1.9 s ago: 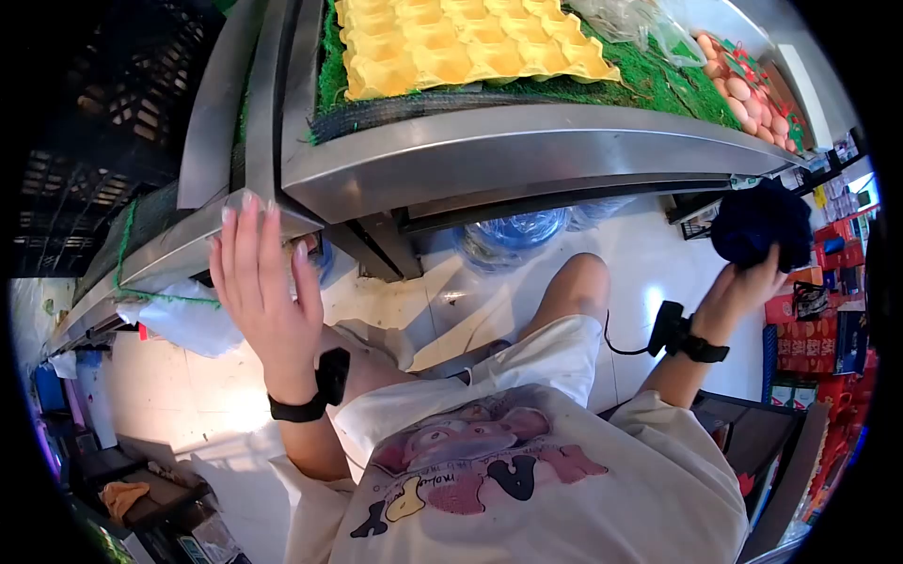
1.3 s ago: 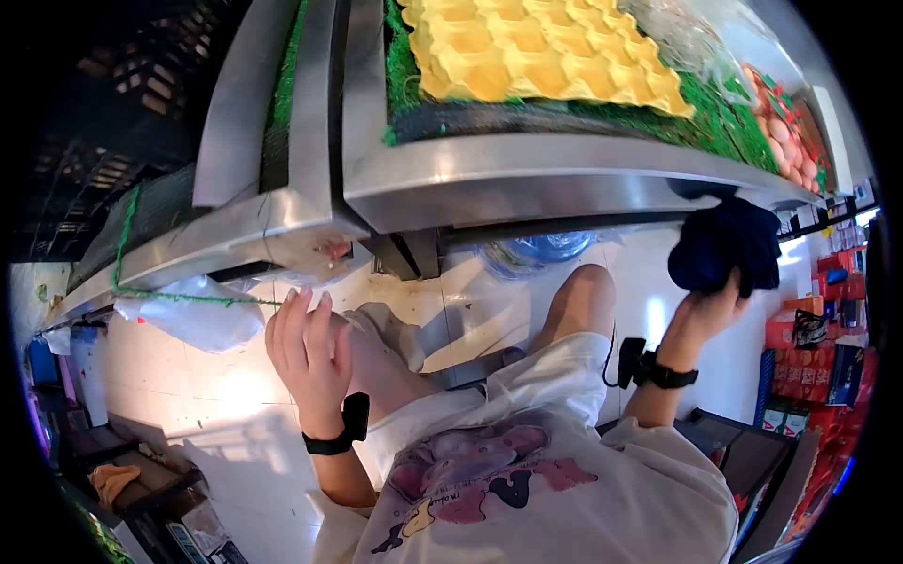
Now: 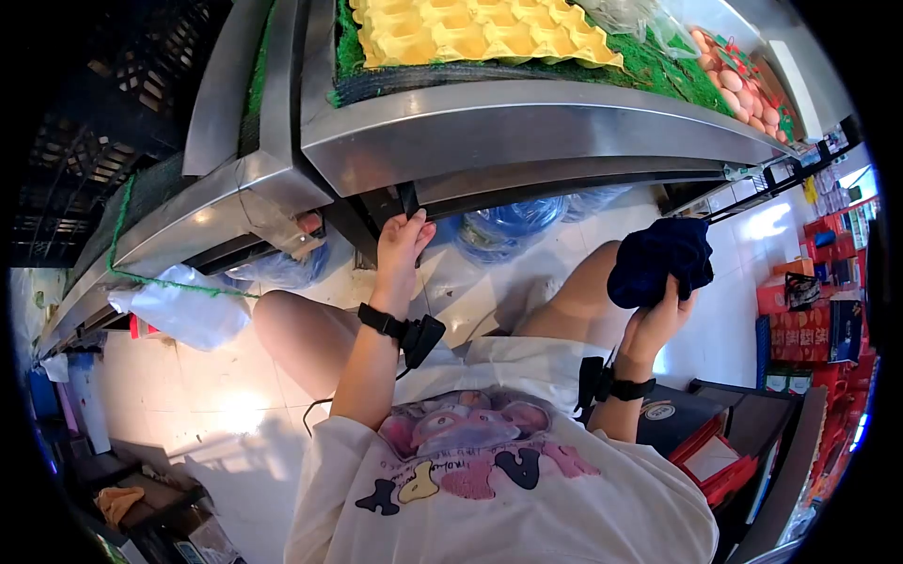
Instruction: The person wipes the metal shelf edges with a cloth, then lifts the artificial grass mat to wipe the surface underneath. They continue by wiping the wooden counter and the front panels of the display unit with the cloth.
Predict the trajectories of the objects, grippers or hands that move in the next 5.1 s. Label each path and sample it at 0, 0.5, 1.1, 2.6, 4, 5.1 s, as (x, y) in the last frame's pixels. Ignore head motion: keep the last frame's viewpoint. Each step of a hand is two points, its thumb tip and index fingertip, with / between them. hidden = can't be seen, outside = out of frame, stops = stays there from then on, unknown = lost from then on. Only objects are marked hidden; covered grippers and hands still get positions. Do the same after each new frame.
dark blue cloth: (660, 261) (551, 202) (410, 223) (436, 221) (564, 160) (512, 161)
left hand: (418, 209)/(414, 218) (418, 222)/(416, 218) (336, 282)/(344, 281) (304, 259)/(308, 257) (262, 318)/(278, 318) (298, 281)/(291, 267)
right hand: (671, 272)/(685, 259) (579, 223)/(562, 181) (441, 222)/(415, 201) (473, 234)/(441, 211) (572, 170)/(599, 150) (516, 151)/(584, 121)

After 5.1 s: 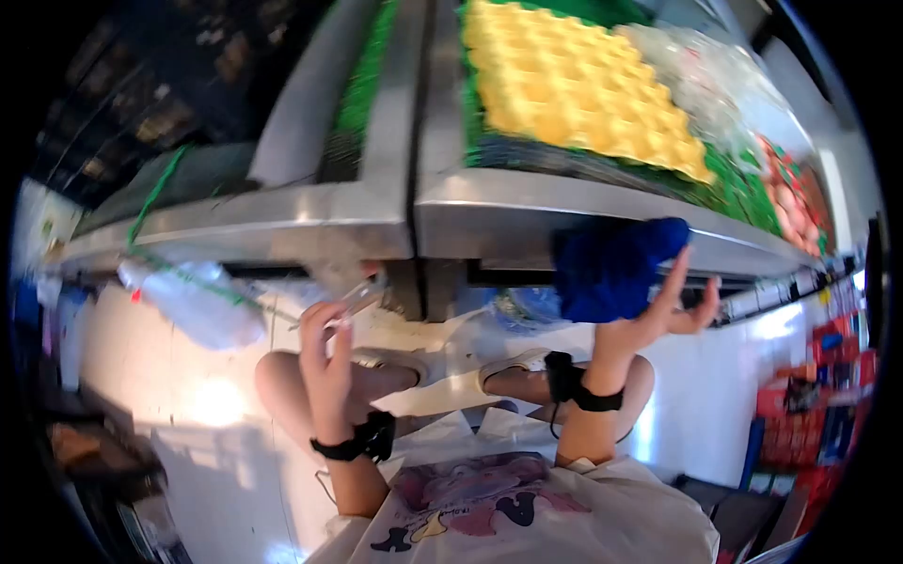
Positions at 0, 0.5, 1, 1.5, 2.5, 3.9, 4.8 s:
dark blue cloth: (611, 268) (615, 264) (623, 264) (734, 271) (691, 253) (751, 266) (794, 276)
left hand: (345, 325)/(341, 308) (336, 327)/(342, 320) (335, 326)/(339, 321) (330, 323)/(327, 298) (328, 317)/(322, 295) (329, 306)/(326, 290) (337, 310)/(334, 291)
right hand: (617, 258)/(686, 246) (609, 268)/(658, 237) (611, 270)/(660, 242) (737, 278)/(768, 270) (691, 260)/(718, 219) (755, 275)/(769, 237) (798, 283)/(806, 255)

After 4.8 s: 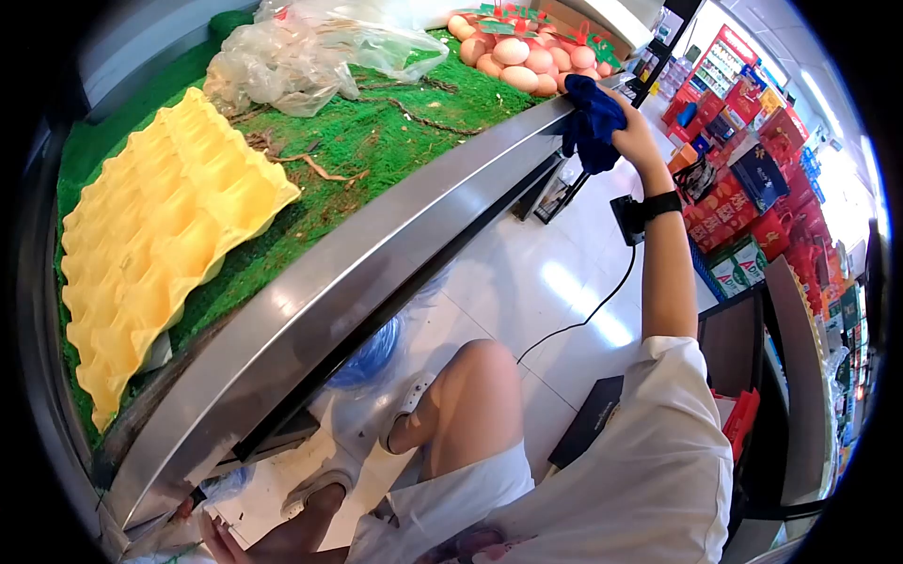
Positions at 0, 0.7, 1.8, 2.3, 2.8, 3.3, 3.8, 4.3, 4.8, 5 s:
dark blue cloth: (593, 123) (610, 98) (204, 458) (139, 556) (158, 539) (136, 557) hidden (59, 425) hidden hidden
left hand: (215, 526)/(203, 512) (233, 514)/(225, 507) (244, 522)/(235, 511) (244, 526)/(229, 515) (234, 534)/(226, 525) (236, 531)/(228, 520) (234, 539)/(225, 528) (235, 536)/(228, 525) (237, 542)/(227, 530) (233, 547)/(225, 536)
right hand: (605, 125)/(592, 87) (615, 91)/(610, 80) (236, 455)/(154, 403) (151, 543)/(103, 519) (190, 542)/(114, 507) unknown

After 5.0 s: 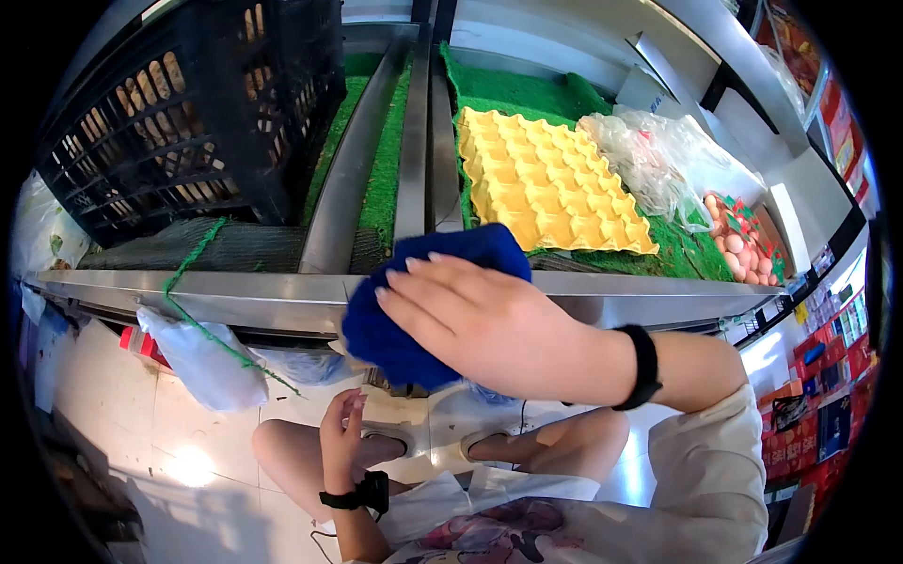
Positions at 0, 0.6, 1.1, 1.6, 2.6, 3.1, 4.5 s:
dark blue cloth: (416, 307) (421, 157) (426, 140) (430, 126) (705, 325) hidden hidden
green artificial grass mat: (635, 219) (635, 219) (635, 219) (635, 219) (635, 219) (665, 210) (606, 177)
left hand: (359, 403)/(357, 391) (355, 404)/(354, 392) (333, 400)/(335, 389) (337, 392)/(339, 384) (478, 319)/(483, 285) (495, 236)/(493, 227) (551, 60)/(542, 43)
right hand: (440, 338)/(402, 292) (438, 151)/(412, 98) (442, 134)/(420, 108) (446, 128)/(439, 101) (714, 349)/(726, 311) unknown

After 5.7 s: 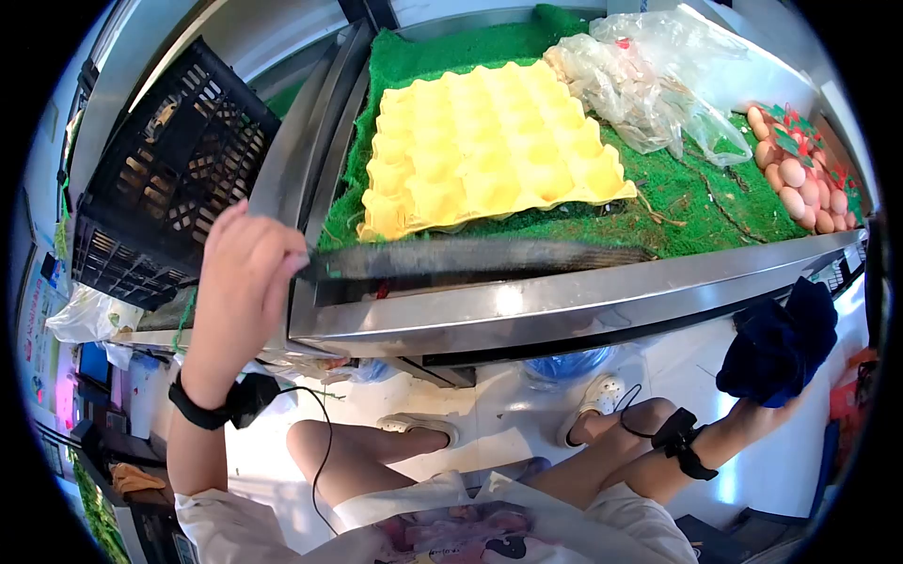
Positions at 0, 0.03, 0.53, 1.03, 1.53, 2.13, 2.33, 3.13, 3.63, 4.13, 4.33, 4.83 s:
dark blue cloth: (777, 344) (776, 345) (765, 336) (767, 338) (769, 356) (281, 190) (287, 218) (376, 467) (536, 340) (411, 345) (384, 347) (490, 341)
green artificial grass mat: (607, 162) (610, 158) (600, 155) (510, 176) stops
left hand: (288, 258)/(289, 254) (291, 268)/(291, 264) (308, 320)/(308, 310) (259, 241)/(263, 230) (247, 356)/(227, 379) (287, 444)/(287, 434) (267, 442)/(272, 436) (265, 455)/(264, 453) (295, 429)/(300, 429) (307, 418)/(307, 409) (310, 416)/(308, 396) (299, 400)/(279, 377)
right hand: (782, 377)/(805, 356) (781, 375)/(804, 356) (769, 355)/(797, 331) (770, 363)/(799, 341) (778, 384)/(805, 357) (289, 173)/(261, 152) (299, 209)/(280, 182) (429, 492)/(359, 456) (595, 388)/(538, 313) (465, 386)/(395, 330) (435, 384)/(366, 337) (533, 367)/(488, 318)

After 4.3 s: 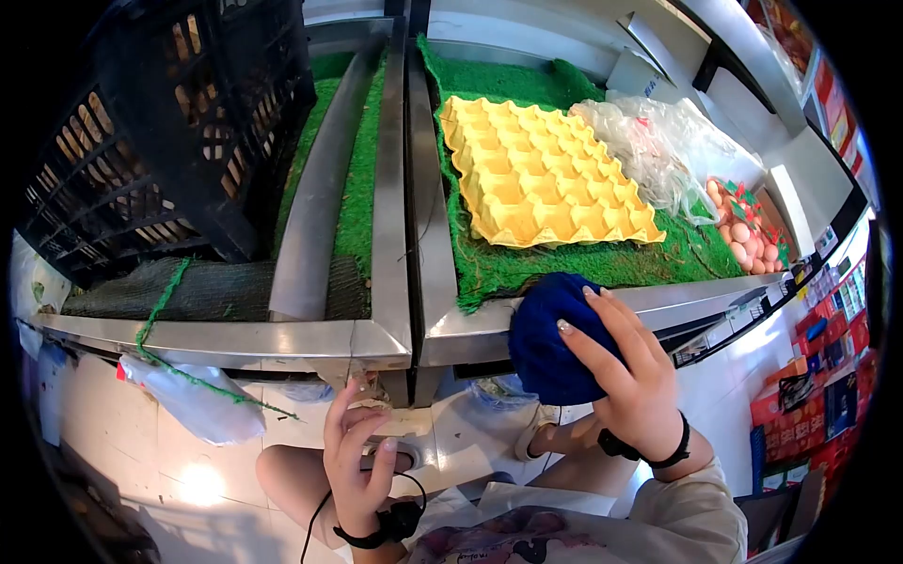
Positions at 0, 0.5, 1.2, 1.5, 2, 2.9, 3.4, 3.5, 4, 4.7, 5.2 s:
dark blue cloth: (560, 338) (612, 333) stops
strip of clear tape: (347, 378) (347, 378) (356, 382) (344, 395) (337, 396) (358, 395) (367, 399) (371, 399) (370, 399) (382, 423) hidden
left hand: (394, 441)/(382, 417) (350, 424)/(321, 396) (348, 428)/(348, 425) (341, 441)/(341, 440) (352, 444)/(353, 446) (359, 449)/(359, 451) (359, 454)/(360, 455) (362, 455)/(363, 456) (365, 455)/(366, 456) (368, 476)/(367, 474) (371, 462)/(366, 448)
right hand: (603, 365)/(566, 326) (642, 349)/(635, 311) (640, 348)/(638, 311) (640, 348)/(638, 312) (640, 346)/(638, 313) (641, 349)/(638, 312) (637, 347)/(645, 310) stops

